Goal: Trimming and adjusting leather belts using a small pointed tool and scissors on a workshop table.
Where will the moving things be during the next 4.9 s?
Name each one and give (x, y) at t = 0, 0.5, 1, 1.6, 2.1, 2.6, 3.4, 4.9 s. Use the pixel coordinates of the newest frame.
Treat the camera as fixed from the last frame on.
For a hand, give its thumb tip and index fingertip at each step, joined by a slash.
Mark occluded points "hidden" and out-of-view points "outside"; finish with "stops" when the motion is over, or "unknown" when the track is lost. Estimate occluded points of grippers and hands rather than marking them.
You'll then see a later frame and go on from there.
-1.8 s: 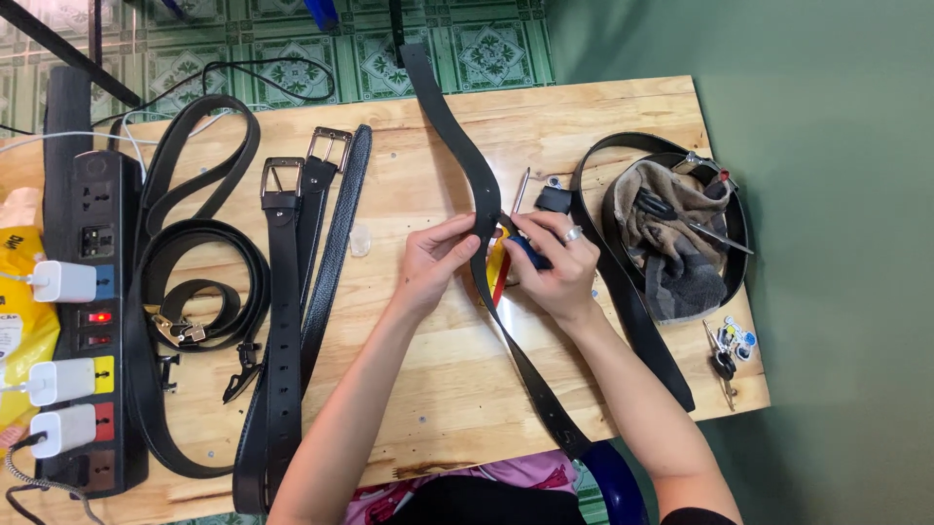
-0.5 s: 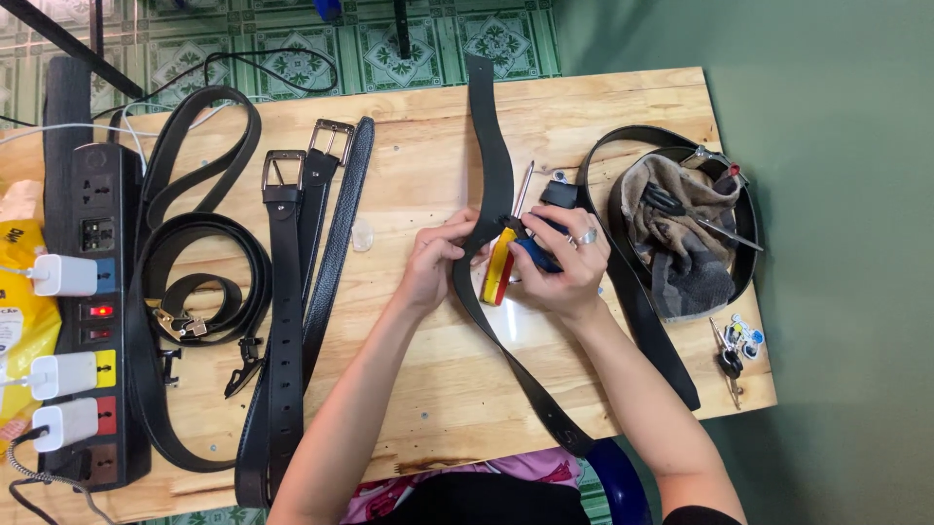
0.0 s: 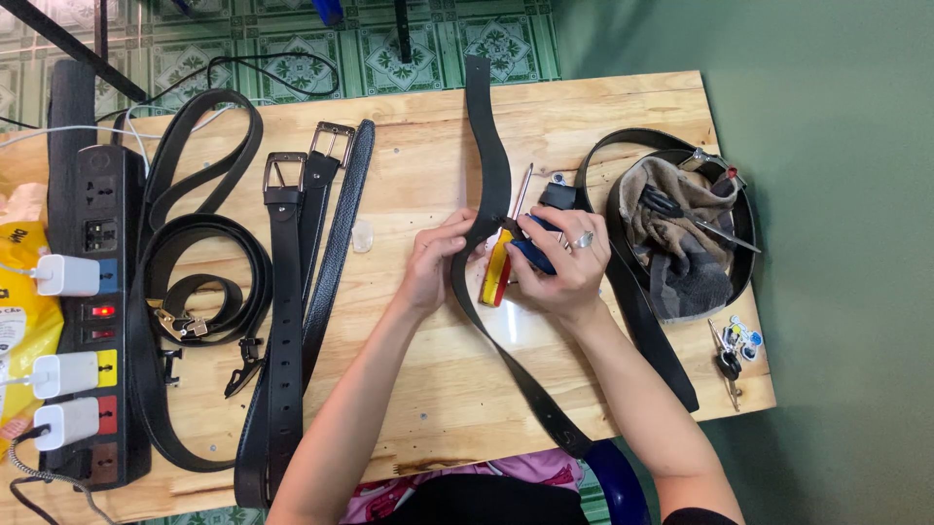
black leather belt strap without buckle: (467, 255) (467, 254) (463, 257) (474, 258) (463, 267) (473, 268) (510, 277) (485, 241)
blue-handled cutting pliers: (528, 246) (526, 247) (539, 223) (546, 215) (541, 227) (563, 220) stops
left hand: (462, 246)/(492, 220) (468, 237)/(489, 215) (455, 235)/(473, 190) (467, 244)/(479, 190) (484, 243)/(486, 193) (508, 279)/(510, 233) (508, 323)/(512, 286) (478, 234)/(461, 212)
right hand: (506, 239)/(517, 220) (508, 239)/(513, 221) (522, 214)/(535, 196) (532, 211)/(546, 200) (514, 224)/(525, 196) (506, 233)/(516, 187) (525, 221)/(562, 168) (501, 256)/(522, 250)

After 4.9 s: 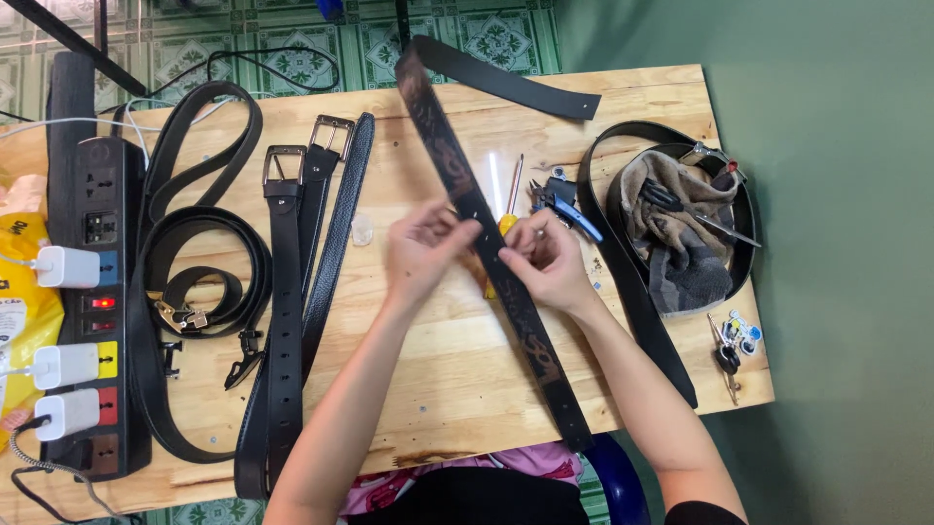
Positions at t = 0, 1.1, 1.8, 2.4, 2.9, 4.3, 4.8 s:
black leather belt strap without buckle: (485, 233) (506, 244) (470, 258) (502, 258) (503, 260) (436, 253) (426, 253)
yellow and red screwdriver: (506, 227) (506, 227) (506, 227) (506, 227) (506, 227) (494, 243) (492, 241)
left hand: (478, 227)/(460, 205) (497, 248)/(477, 180) (475, 235)/(457, 175) (497, 262)/(495, 227) (503, 265)/(494, 247) (435, 201)/(439, 190) (433, 203)/(430, 182)
right hand: (501, 249)/(521, 243) (512, 232)/(536, 241) (495, 279)/(507, 277) (501, 263)/(503, 208) (589, 255)/(579, 272) (474, 282)/(508, 262) (488, 271)/(509, 254)

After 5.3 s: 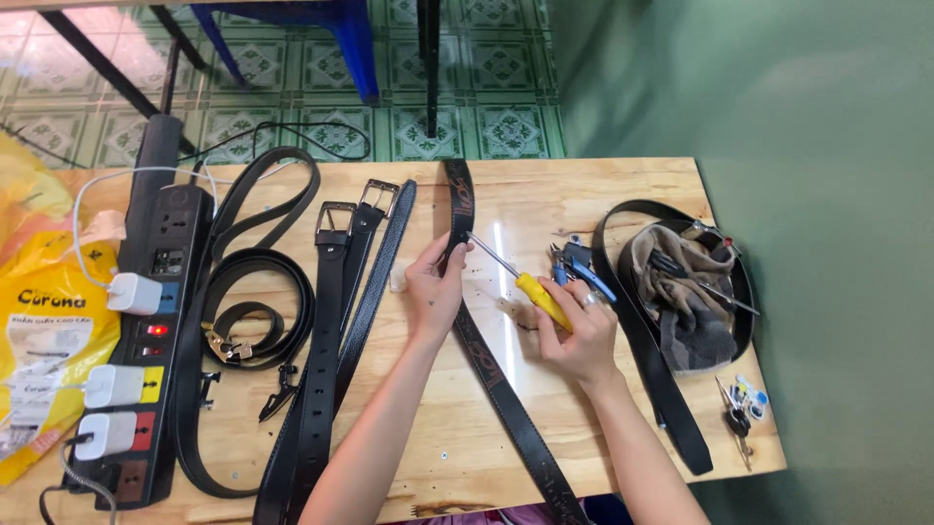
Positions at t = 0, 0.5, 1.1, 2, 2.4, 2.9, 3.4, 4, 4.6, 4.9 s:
black leather belt strap without buckle: (458, 299) (463, 315) (469, 323) (483, 334) (493, 341) (503, 305) (483, 331) (481, 331) (480, 318) (485, 313)
yellow and red screwdriver: (528, 286) (529, 283) (529, 288) (529, 292) (533, 291) (531, 287) (518, 301) (540, 342) (588, 403) (576, 303)
left hand: (463, 245)/(461, 226) (469, 248)/(473, 227) (469, 256)/(480, 234) (484, 265)/(505, 243) (501, 278)/(528, 259) (512, 288)/(514, 266) (523, 294)/(519, 294) (523, 285)/(512, 299) (461, 249)/(500, 238) (444, 246)/(491, 253)
right hand: (535, 307)/(540, 280) (544, 302)/(543, 285) (539, 308)/(536, 292) (532, 309)/(535, 284) (527, 312)/(537, 282) (525, 305)/(536, 272) (509, 319)/(515, 289) (542, 368)/(546, 330) (585, 431)/(595, 394) (565, 322)/(577, 290)

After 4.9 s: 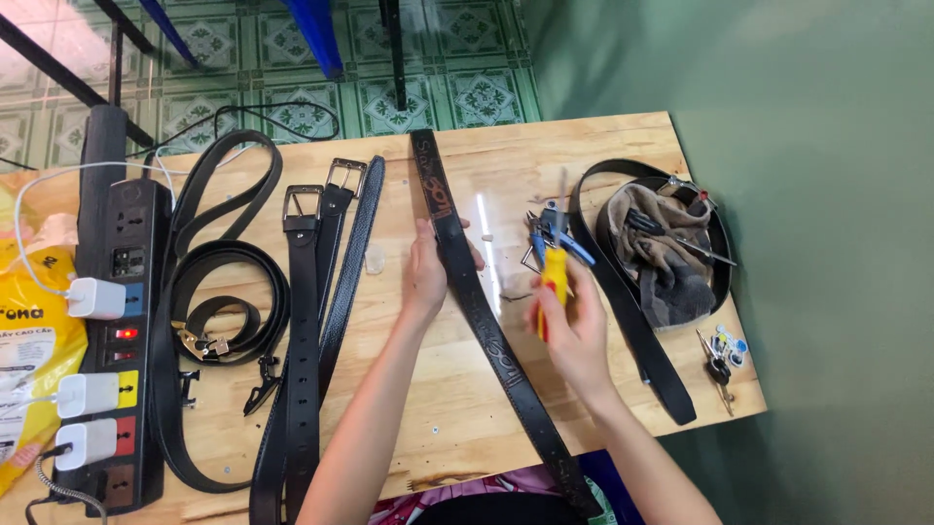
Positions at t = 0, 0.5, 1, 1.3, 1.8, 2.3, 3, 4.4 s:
black leather belt strap without buckle: (466, 284) (479, 272) (439, 281) (440, 285) (438, 284) (442, 287) (439, 289) (447, 305)
blue-handled cutting pliers: (552, 238) (552, 238) (552, 238) (552, 238) (552, 238) (552, 238) (554, 239) (519, 269)
yellow and red screwdriver: (555, 267) (523, 231) stops
left hand: (416, 220)/(467, 223) (453, 237)/(462, 209) (456, 240)/(450, 234) (458, 237)/(461, 230) (442, 225)/(459, 224) (439, 218)/(455, 215) (440, 220)/(456, 220) (476, 247)/(483, 243)
right hand: (544, 287)/(555, 253) (516, 258)/(536, 223) (511, 265)/(527, 230) (508, 263)/(524, 229) (516, 274)/(515, 238) (504, 267)/(514, 247) (552, 246)/(565, 237) (508, 263)/(517, 242)

